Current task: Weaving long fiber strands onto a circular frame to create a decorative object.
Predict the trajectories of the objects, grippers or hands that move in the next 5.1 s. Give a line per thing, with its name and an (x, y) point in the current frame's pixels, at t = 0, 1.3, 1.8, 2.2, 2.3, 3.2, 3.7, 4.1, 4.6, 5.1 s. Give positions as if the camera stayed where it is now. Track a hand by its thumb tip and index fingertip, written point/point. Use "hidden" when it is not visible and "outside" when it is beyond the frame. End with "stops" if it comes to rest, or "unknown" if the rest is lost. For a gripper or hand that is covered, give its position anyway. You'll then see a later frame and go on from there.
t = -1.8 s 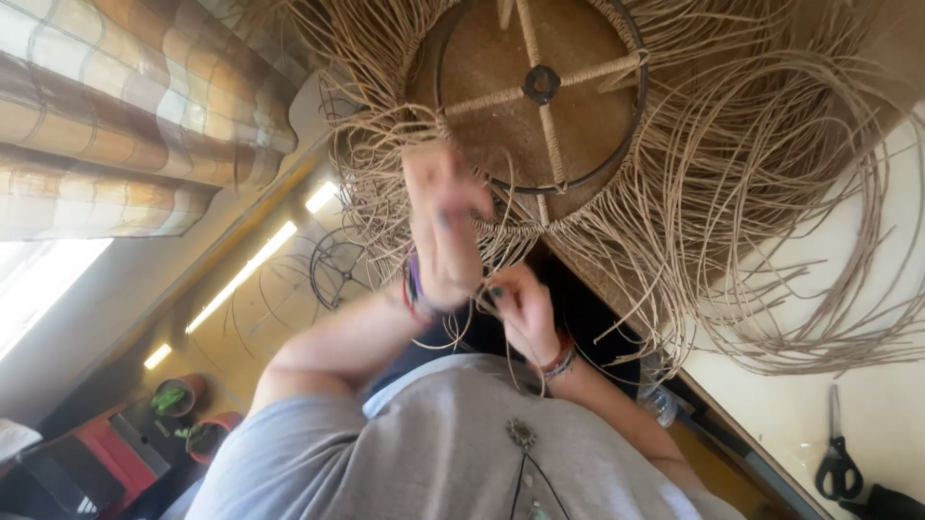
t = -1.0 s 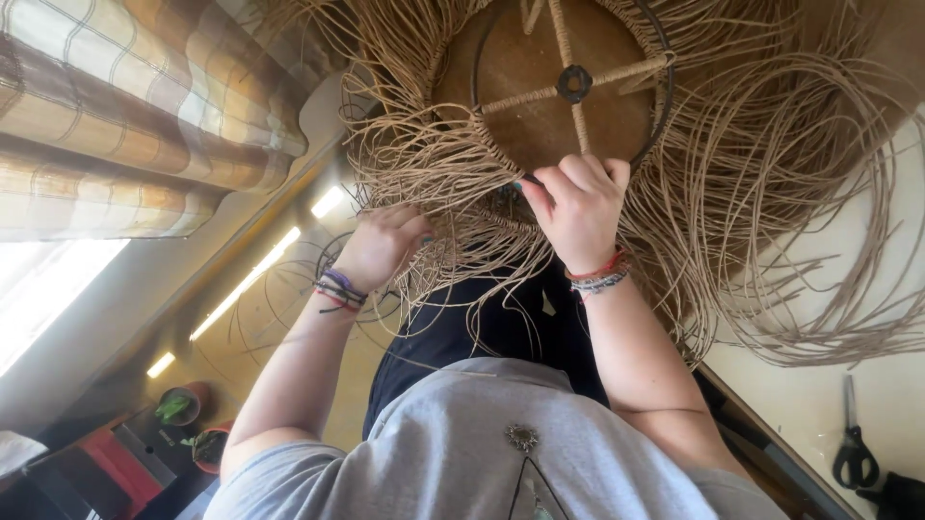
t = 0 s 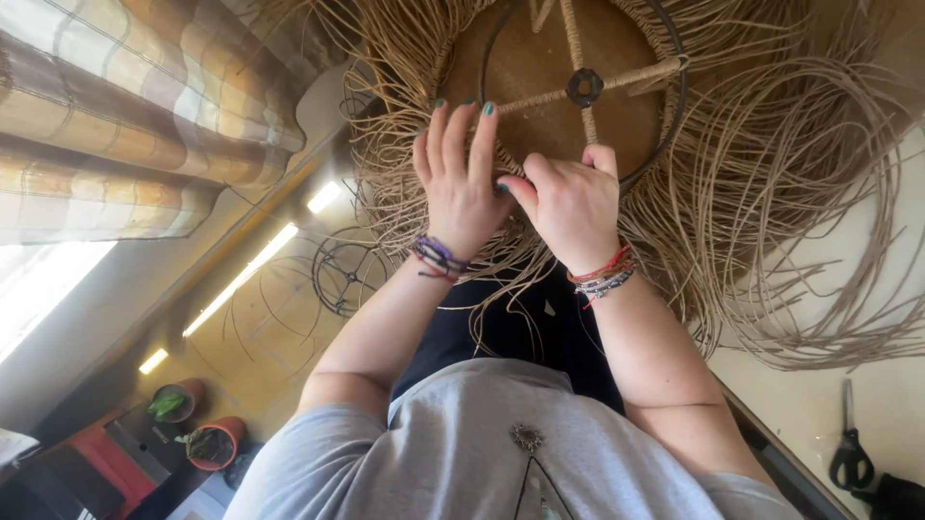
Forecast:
long tan fiber strand: hidden hidden (781, 251) (703, 265) (649, 256) (691, 332) (676, 311) (672, 317) (678, 313) (612, 320)
left hand: (512, 159)/(491, 106) (662, 309)/(696, 297) (767, 237)/(798, 217) (702, 266)/(707, 260) (641, 248)/(667, 264) (690, 330)/(706, 329) (625, 323)/(630, 323) (680, 295)/(694, 310) (679, 295)/(710, 275) (538, 181)/(553, 184)
right hand: (499, 183)/(536, 184) (737, 306)/(749, 286) (791, 341)/(792, 326) (801, 328)/(774, 293) (819, 325)/(806, 318) (738, 339)/(712, 346) (842, 319)/(836, 309) (684, 324)/(655, 332) (661, 328)/(635, 340) (678, 319)/(648, 303)

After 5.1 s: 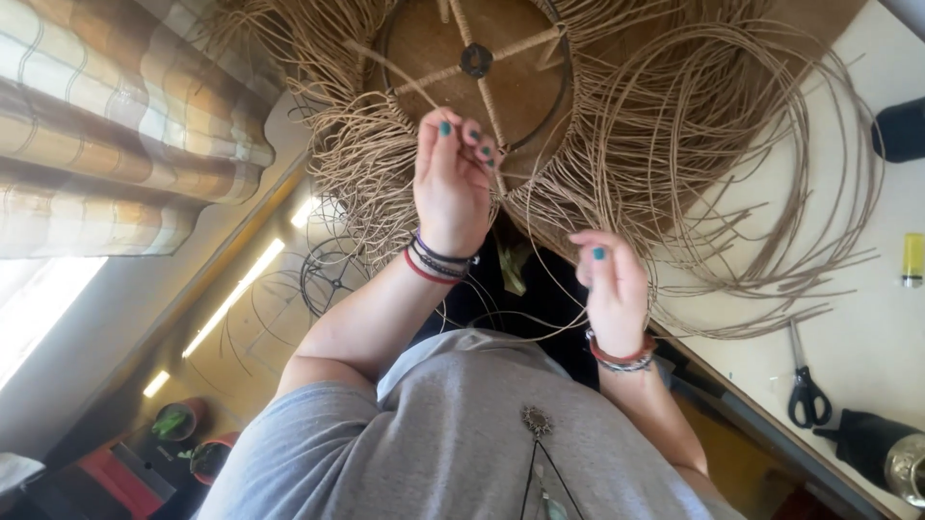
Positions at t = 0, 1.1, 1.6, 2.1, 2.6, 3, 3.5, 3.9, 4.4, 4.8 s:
long tan fiber strand: (535, 248) (561, 234) (507, 231) (586, 275) (544, 246) (461, 269) (422, 253) (454, 270) (466, 244) (476, 183)
left hand: (441, 120)/(453, 120) (559, 178)/(587, 193) (457, 83)/(468, 71) (550, 273)/(557, 268) (483, 233)/(494, 232) (401, 284)/(409, 278) (359, 273)/(368, 267) (436, 198)/(444, 145) (448, 133)/(457, 133) (482, 208)/(498, 199)
right hand: (602, 243)/(574, 233) (570, 248)/(551, 269) (579, 295)/(567, 313) (639, 294)/(632, 294) (625, 262)/(623, 266) (555, 268)/(560, 273) (524, 232)/(530, 235) (508, 125)/(488, 131) (484, 129)/(503, 81) (487, 189)/(472, 175)

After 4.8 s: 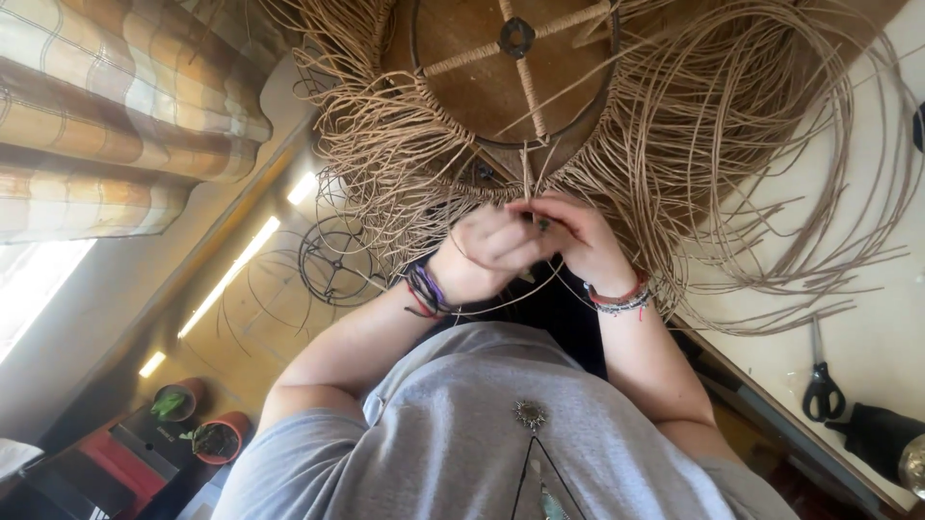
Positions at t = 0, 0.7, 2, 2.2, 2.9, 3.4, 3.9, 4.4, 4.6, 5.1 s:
long tan fiber strand: (526, 217) (528, 217) (507, 185) (503, 190) (428, 176) hidden hidden hidden hidden hidden
long tan fiber strand: hidden hidden hidden hidden hidden hidden (660, 238) (637, 237) (585, 245) (549, 265)
left hand: (537, 249)/(552, 238) (504, 237)/(510, 211) (399, 3)/(415, 61) (408, 14)/(431, 68) (388, 200)/(399, 228) (436, 230)/(430, 237) (660, 201)/(689, 180) (540, 189)/(559, 208) (550, 264)/(562, 268) (549, 195)/(583, 167)
right hand: (535, 219)/(519, 204) (556, 195)/(539, 200) (515, 232)/(527, 239) (512, 230)/(521, 235) (491, 146)/(504, 144) (676, 202)/(682, 195) (671, 260)/(671, 250) (859, 243)/(827, 241) (794, 195)/(738, 187) (554, 294)/(544, 315)

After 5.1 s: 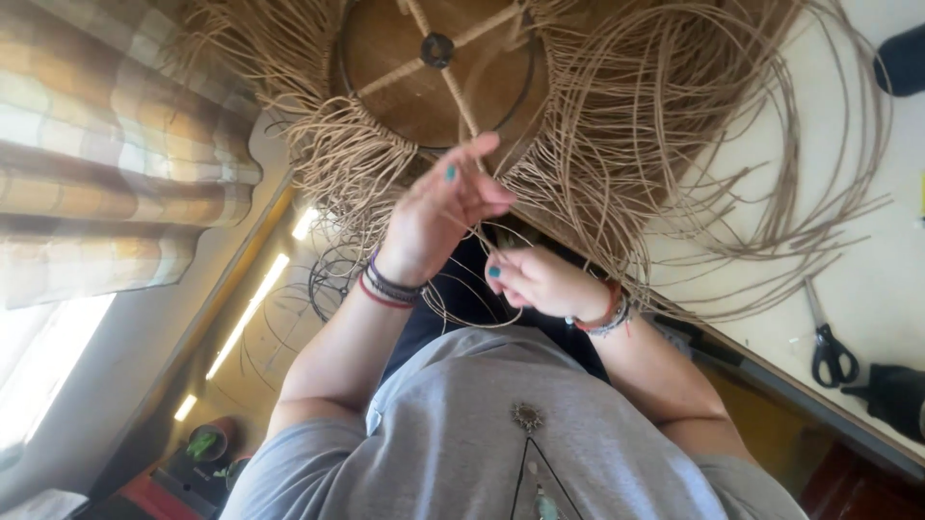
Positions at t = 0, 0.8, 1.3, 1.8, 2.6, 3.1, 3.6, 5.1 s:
long tan fiber strand: (481, 238) (484, 292) (459, 224) (452, 214) (460, 208) (461, 176) (432, 143) (451, 195)
left hand: (454, 167)/(491, 138) (375, 163)/(399, 126) (439, 187)/(482, 172) (395, 155)/(420, 165) (246, 90)/(249, 82) (256, 123)/(240, 58) (435, 154)/(416, 133) (424, 219)/(439, 201)
right hand: (499, 268)/(493, 290) (492, 236)/(473, 241) (479, 234)/(462, 237) (498, 236)/(485, 232) (617, 309)/(613, 319) (610, 281)/(597, 275) (441, 118)/(445, 120) (471, 181)/(460, 185)

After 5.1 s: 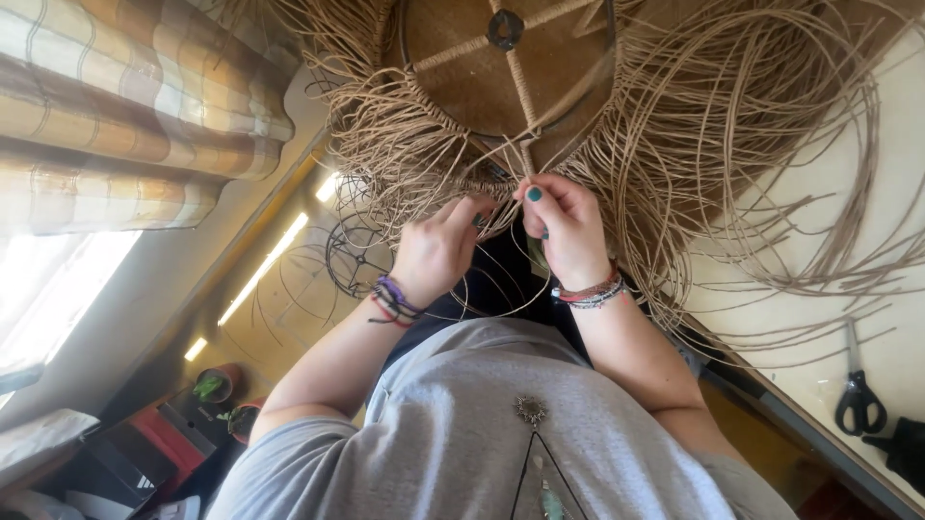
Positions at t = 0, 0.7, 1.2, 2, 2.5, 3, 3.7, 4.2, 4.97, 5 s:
long tan fiber strand: (506, 202) (489, 188) (486, 174) (456, 251) (395, 186) hidden hidden hidden hidden hidden
long tan fiber strand: hidden hidden hidden hidden hidden hidden (636, 204) (574, 241) (579, 245) (582, 246)
left hand: (474, 224)/(493, 207) (379, 70)/(420, 136) outside/(389, 49) (394, 205)/(431, 224) (374, 203)/(376, 209) (420, 226)/(447, 214) (577, 163)/(601, 124) (559, 221)/(592, 198) (586, 233)/(573, 230) (588, 231)/(578, 219)
right hand: (530, 191)/(516, 193) (507, 191)/(511, 186) (500, 209)/(509, 213) (470, 255)/(469, 255) (454, 135)/(464, 125) (492, 146)/(455, 136) (649, 211)/(643, 196) (597, 249)/(576, 268) (619, 236)/(595, 240) (625, 232)/(598, 231)

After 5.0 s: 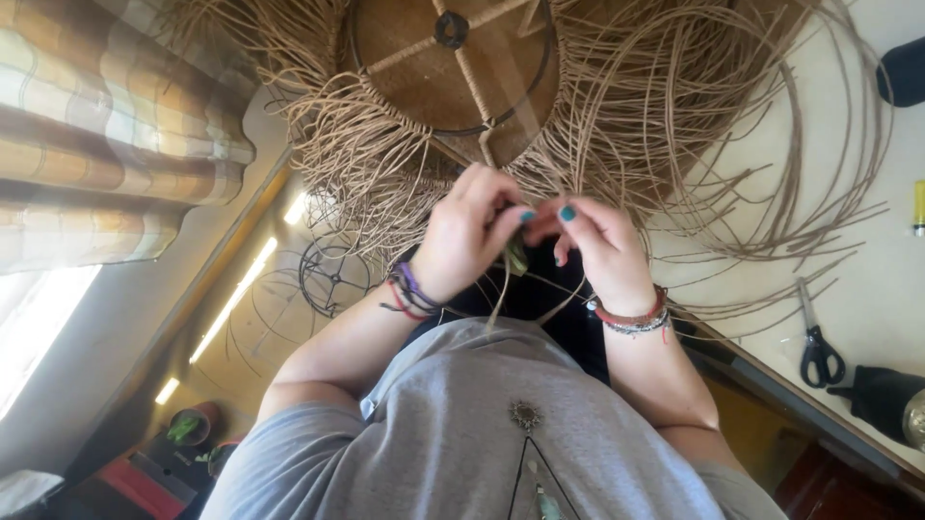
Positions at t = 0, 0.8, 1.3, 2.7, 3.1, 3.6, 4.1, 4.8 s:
long tan fiber strand: (528, 224) (530, 255) (489, 235) (480, 224) (492, 308) (486, 183) (471, 183) (489, 205)
left hand: (529, 207)/(518, 197) (504, 256)/(506, 247) (425, 226)/(433, 224) (407, 137)/(440, 144) (247, 62)/(266, 54) (257, 10)/(272, 18) (189, 25)/(221, 27) (144, 101)/(145, 42)
right hand: (566, 207)/(543, 210) (573, 239)/(546, 237) (579, 234)/(549, 240) (532, 266)/(512, 268) (684, 279)/(664, 265) (660, 316)/(651, 317) (667, 302)/(655, 298) (637, 286)/(627, 274)

